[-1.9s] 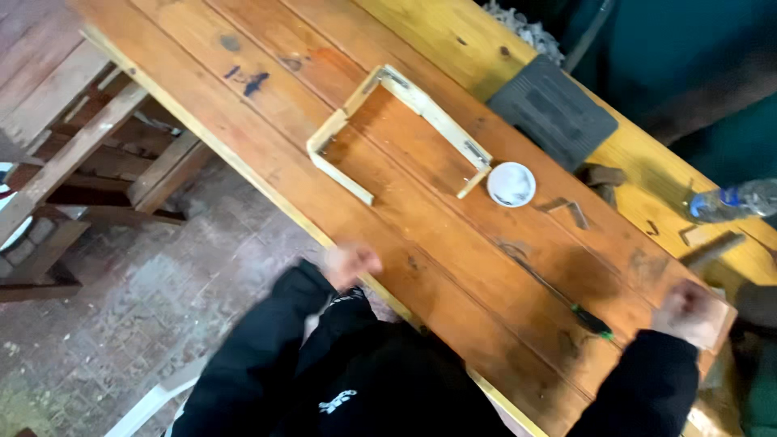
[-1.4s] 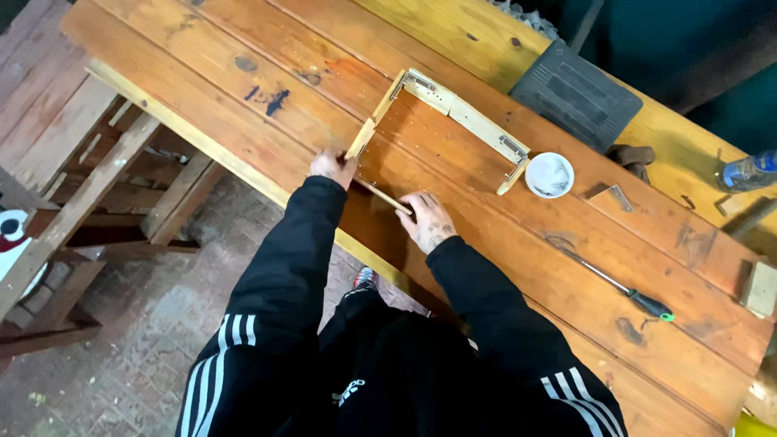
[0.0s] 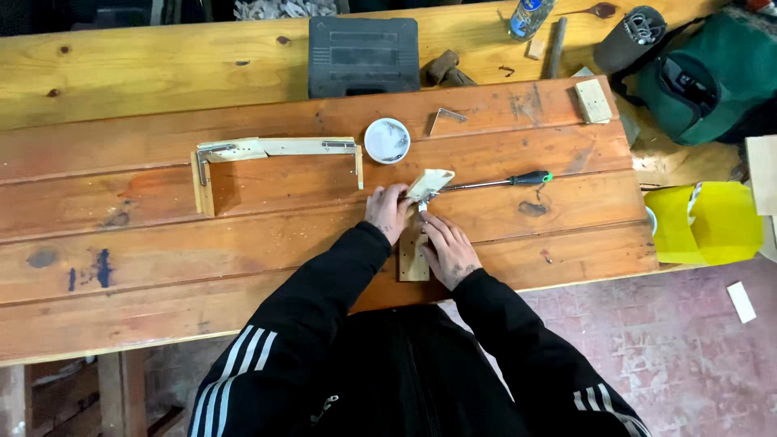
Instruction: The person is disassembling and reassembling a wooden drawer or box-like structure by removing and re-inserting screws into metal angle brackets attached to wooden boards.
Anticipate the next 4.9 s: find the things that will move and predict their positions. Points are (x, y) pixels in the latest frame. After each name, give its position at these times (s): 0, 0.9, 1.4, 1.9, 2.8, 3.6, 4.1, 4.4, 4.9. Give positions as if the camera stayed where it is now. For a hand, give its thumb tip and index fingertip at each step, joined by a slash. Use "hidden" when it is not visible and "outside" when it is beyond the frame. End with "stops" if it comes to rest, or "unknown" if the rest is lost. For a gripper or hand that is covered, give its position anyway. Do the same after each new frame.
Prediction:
screwdriver with black and green handle: (500, 182) (500, 182) (500, 187) (511, 220) (460, 208) (440, 202) (448, 202) (459, 195) (452, 192)
short pale wooden board: (430, 183) (416, 191) stops
left hand: (413, 202)/(407, 191) (421, 237)/(426, 223) (424, 233)/(424, 225) (422, 233)/(426, 219) stops
right hand: (422, 248)/(422, 227) (433, 248)/(432, 219) (533, 203)/(535, 180) (558, 213)/(564, 202) (492, 210)/(504, 198) (454, 212)/(460, 194) (473, 210)/(474, 202) (486, 191)/(502, 187) (483, 192)/(494, 185)

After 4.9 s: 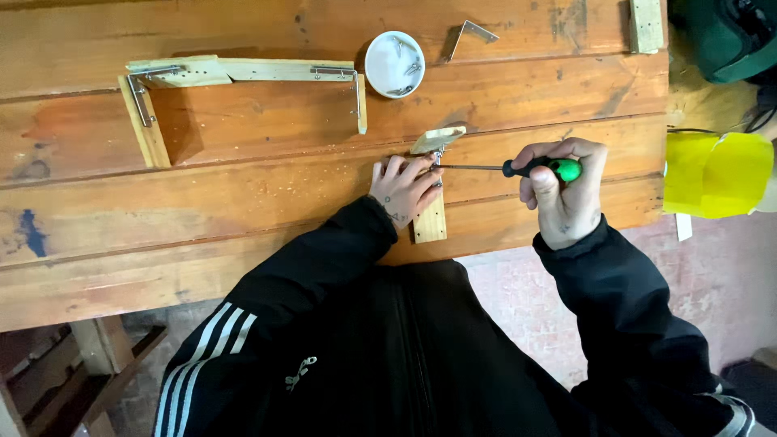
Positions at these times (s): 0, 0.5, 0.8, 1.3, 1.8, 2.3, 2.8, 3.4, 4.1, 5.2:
screwdriver with black and green handle: (507, 169) (506, 166) (506, 169) (487, 170) (484, 167) (524, 171) stops
left hand: (442, 187)/(438, 172) (442, 186)/(438, 172) (442, 185)/(437, 173) (440, 187)/(437, 174) (439, 189)/(437, 176) (441, 189)/(436, 175) (443, 189)/(434, 157) (438, 196)/(432, 149) (443, 194)/(429, 144) (435, 192)/(428, 151)
right hand: (544, 169)/(555, 158) (543, 172)/(557, 157) (541, 174)/(557, 157) (500, 168)/(527, 166) (520, 185)/(504, 163) (547, 183)/(549, 164) (501, 178)/(507, 168) (438, 186)/(448, 191) (434, 167)/(447, 162) (440, 172)/(442, 162)

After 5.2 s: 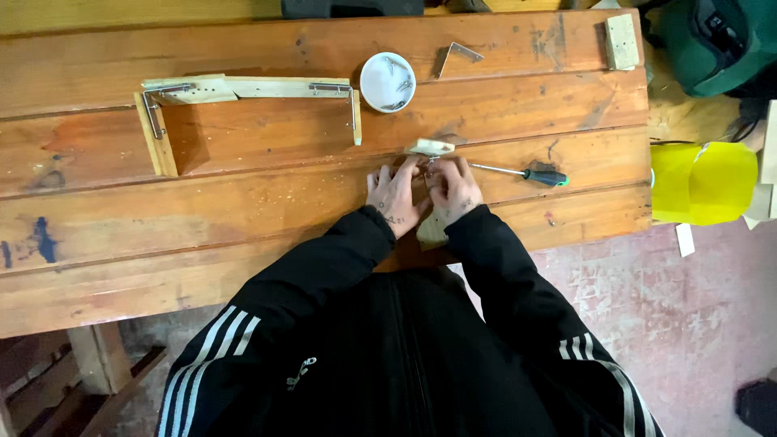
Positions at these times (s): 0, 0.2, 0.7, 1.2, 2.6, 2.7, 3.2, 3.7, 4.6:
longer pale wooden board: (429, 220) (427, 219) (431, 218) (424, 208) (446, 207) (446, 207) (444, 205) (422, 202) (365, 188)
short pale wooden board: (430, 148) (433, 146) (427, 146) (426, 137) (424, 147) (424, 150) (420, 155) (460, 173) (433, 195)
left hand: (426, 199)/(419, 160) (426, 197)/(420, 154) (428, 202)/(426, 165) (416, 179)/(423, 168) (432, 208)/(428, 189) (433, 207)/(427, 191) (423, 191)/(422, 192) (450, 247)/(444, 223) (433, 226)/(433, 189)
right hand: (432, 181)/(433, 171) (429, 179)/(435, 173) (451, 188)/(452, 181) (396, 256)/(398, 255) (487, 129)/(496, 126) (453, 99)/(462, 83) (423, 164)/(419, 139) (453, 177)/(463, 157) (437, 201)/(451, 190)

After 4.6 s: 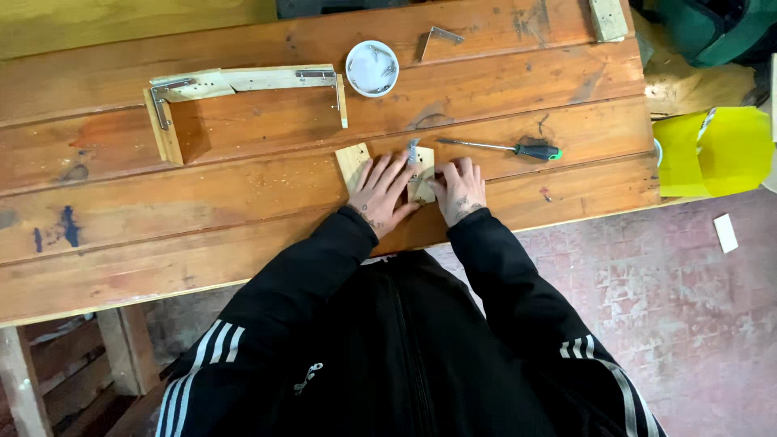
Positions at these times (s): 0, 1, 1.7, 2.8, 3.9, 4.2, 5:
screwdriver with black and green handle: (504, 148) (526, 160) (453, 144) (416, 134) (454, 147) (454, 139) (430, 141)
right hand: (428, 183)/(441, 172) (557, 154)/(577, 149) (485, 132)/(502, 124) (454, 128)/(443, 97) (479, 132)/(491, 119) (488, 121)/(494, 112) (470, 145)/(456, 135)

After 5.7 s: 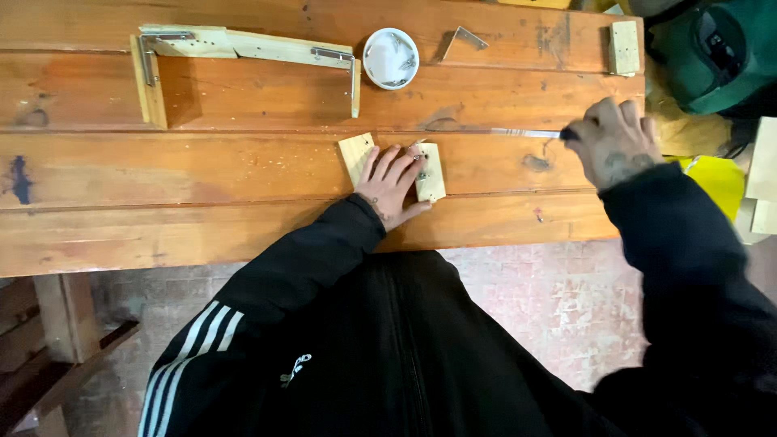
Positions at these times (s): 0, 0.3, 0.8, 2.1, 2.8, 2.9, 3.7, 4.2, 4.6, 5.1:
screwdriver with black and green handle: (559, 135) (524, 126) stops
short pale wooden board: (429, 171) (427, 171) (427, 160) (427, 170) (428, 171) (425, 173) (427, 166) (431, 168) (384, 165) (362, 159)
metal angle bracket: (419, 155) (418, 153) (419, 148) (417, 151) (415, 159) (414, 160) (459, 45) (456, 33) stops
left hand: (431, 204)/(422, 158) (435, 205)/(420, 163) (429, 206)/(413, 144) (427, 203)/(416, 151) (429, 201)/(415, 163) (428, 200)/(413, 156) (430, 200)/(415, 152) (349, 182)/(339, 180) (313, 194)/(293, 199) (299, 222)/(281, 222)
right hand: (560, 146)/(561, 140) (537, 136)/(541, 117) (415, 184)/(426, 174) (475, 138)/(468, 140) (408, 113)/(414, 99) (427, 122)/(420, 114) (460, 53)/(455, 26) (434, 151)/(450, 132) (377, 190)/(396, 173) (354, 192)/(372, 168)

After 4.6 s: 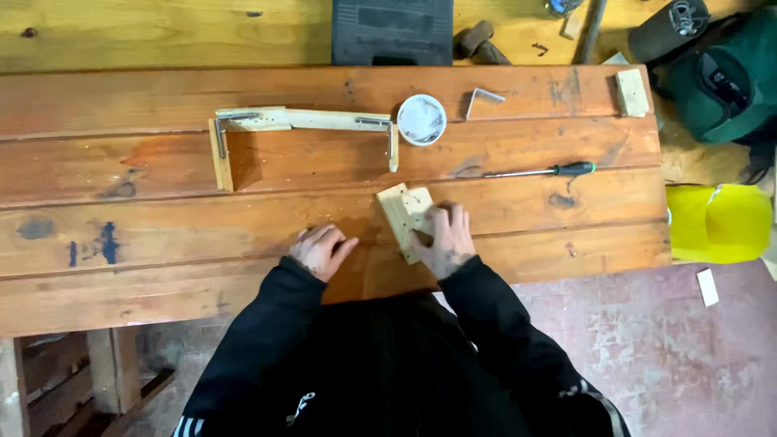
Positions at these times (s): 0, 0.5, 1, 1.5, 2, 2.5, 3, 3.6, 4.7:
longer pale wooden board: (402, 223) (392, 224) (500, 206) (626, 137) (600, 94) (584, 94) (541, 104) (541, 101) (576, 89)
short pale wooden board: (420, 211) (399, 206) (494, 193) (615, 128) (591, 84) (579, 83) (538, 86) (538, 86) (575, 77)
left hand: (357, 241)/(339, 246) (345, 268)/(329, 268) (374, 266)/(357, 263) (410, 236)/(396, 241) (420, 231)/(409, 240) (420, 235)/(410, 238) (420, 249)/(413, 249) (379, 264)/(374, 260) (375, 254)/(369, 255)
right hand: (414, 235)/(432, 218) (392, 237)/(409, 214) (487, 228)/(504, 206) (600, 151)/(619, 142) (579, 105)/(595, 95) (565, 114)/(580, 92) (570, 109)/(583, 93) (537, 129)/(548, 119) (548, 94)/(561, 84)

